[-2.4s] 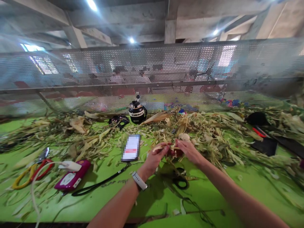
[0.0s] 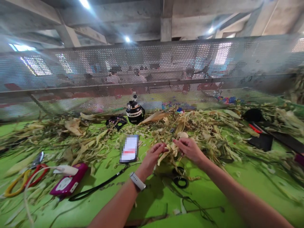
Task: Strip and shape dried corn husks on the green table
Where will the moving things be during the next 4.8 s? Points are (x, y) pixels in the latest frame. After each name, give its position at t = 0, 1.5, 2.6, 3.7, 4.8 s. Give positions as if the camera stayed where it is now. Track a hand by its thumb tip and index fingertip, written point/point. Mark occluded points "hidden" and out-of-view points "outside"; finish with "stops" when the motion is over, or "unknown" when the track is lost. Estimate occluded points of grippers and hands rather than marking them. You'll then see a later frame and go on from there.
braided dried corn husk strips: (170, 149) (164, 150) (168, 149) (167, 150) (167, 147)
left hand: (164, 144)/(165, 147) (166, 146)/(163, 143) (163, 144)/(163, 140) (169, 153)/(168, 149) (166, 145)/(163, 144)
right hand: (173, 141)/(181, 150) (167, 162)/(161, 157) (176, 149)/(172, 142) (169, 151)/(170, 150) (169, 149)/(169, 143)

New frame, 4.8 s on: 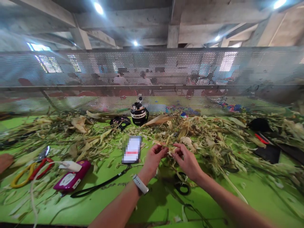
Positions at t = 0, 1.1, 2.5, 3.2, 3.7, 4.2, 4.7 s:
left hand: (169, 149)/(166, 148) (171, 154)/(174, 151) (174, 158)/(174, 153) (169, 148)/(166, 149) (173, 155)/(174, 155) (171, 151)/(171, 151) (173, 154)/(172, 152)
right hand: (173, 153)/(172, 147) (175, 150)/(175, 153) (174, 150)/(178, 154) (176, 154)/(174, 149) (174, 153)/(172, 154) (177, 150)/(175, 146) (173, 153)/(174, 154)

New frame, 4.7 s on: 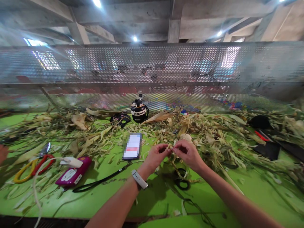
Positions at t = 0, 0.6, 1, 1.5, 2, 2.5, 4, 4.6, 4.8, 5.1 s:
braided dried corn husk strips: (171, 151) (171, 151) (172, 152) (172, 151) (172, 151) (173, 157) (173, 152) (174, 151) (168, 148) (169, 147)
left hand: (173, 151)/(172, 149) (175, 153)/(173, 152) (175, 155)/(175, 153) (171, 152)/(171, 151) (174, 152)/(174, 152) (176, 159)/(179, 158) (173, 149)/(172, 151) (171, 147)/(172, 151) (167, 143)/(170, 146) (172, 146)/(174, 147)
right hand: (173, 149)/(174, 151) (173, 150)/(173, 147) (174, 149)/(175, 145) (174, 150)/(174, 147) (174, 150)/(176, 150) (172, 151)/(174, 154) (175, 143)/(178, 155) (179, 140)/(181, 149) (173, 148)/(176, 158) (168, 153)/(172, 161)

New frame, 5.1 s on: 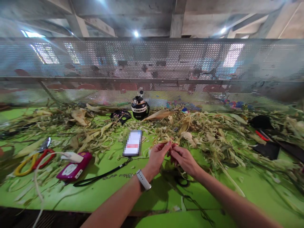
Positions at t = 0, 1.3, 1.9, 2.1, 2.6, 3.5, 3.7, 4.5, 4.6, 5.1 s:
braided dried corn husk strips: (170, 144) (173, 151) (175, 153) (176, 148) (175, 149) (175, 148) (175, 148) (177, 153) stops
left hand: (173, 144)/(174, 145) (176, 150)/(176, 153) (182, 159)/(178, 161) (177, 149)/(178, 149) (177, 149)/(179, 153) (174, 146)/(172, 147) (173, 146)/(173, 146) (176, 149)/(171, 156) (175, 149)/(170, 156) (172, 147)/(168, 155)
right hand: (169, 151)/(172, 159) (176, 144)/(175, 146) (177, 144)/(176, 147) (179, 141)/(177, 145) (177, 144)/(176, 147) (175, 148)/(176, 145) (176, 147)/(178, 145) (179, 151)/(178, 154) stops

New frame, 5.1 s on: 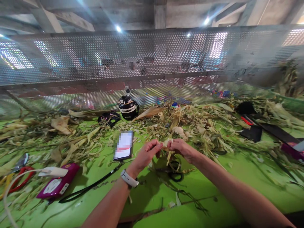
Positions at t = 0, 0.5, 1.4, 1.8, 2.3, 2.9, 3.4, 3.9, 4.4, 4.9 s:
braided dried corn husk strips: (167, 148) (167, 144) (167, 146) (167, 148) (164, 140) (160, 141) (159, 140) (162, 141) (163, 142) (163, 143)
left hand: (163, 144)/(160, 153) (164, 145)/(164, 142) (168, 150)/(171, 147) (170, 152)/(172, 155) (167, 148)/(165, 145) (164, 143)/(166, 137) (160, 141)/(162, 133) (163, 142)/(162, 137) (161, 141)/(163, 140) (166, 143)/(166, 144)
right hand: (170, 149)/(171, 151) (167, 138)/(164, 139) (169, 136)/(167, 141) (166, 142)/(167, 144) (176, 131)/(176, 132) (163, 149)/(165, 155) (163, 153)/(167, 159) (168, 139)/(167, 137) (167, 140)/(169, 141) (167, 140)/(169, 145)

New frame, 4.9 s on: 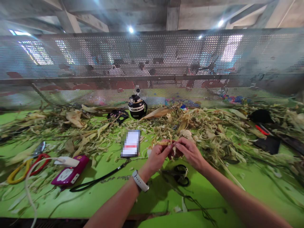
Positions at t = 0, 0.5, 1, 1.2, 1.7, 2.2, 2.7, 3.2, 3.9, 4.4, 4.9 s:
braided dried corn husk strips: (171, 145) (171, 145) (173, 145) (172, 149) (175, 155) (176, 148) (175, 148) (171, 147) (169, 144) (173, 149) (174, 152)
left hand: (175, 145)/(174, 146) (175, 147)/(173, 151) (174, 148)/(175, 150) (180, 156)/(181, 159) (182, 158)/(175, 167) unknown
right hand: (176, 143)/(177, 148) (177, 146)/(180, 153) (182, 144)/(182, 148) (178, 146)/(173, 143) (173, 148)/(174, 150) (178, 141)/(182, 149) (179, 138)/(185, 147) (173, 150)/(179, 158) (172, 151)/(178, 159) (176, 148)/(172, 143) (174, 145)/(169, 146)

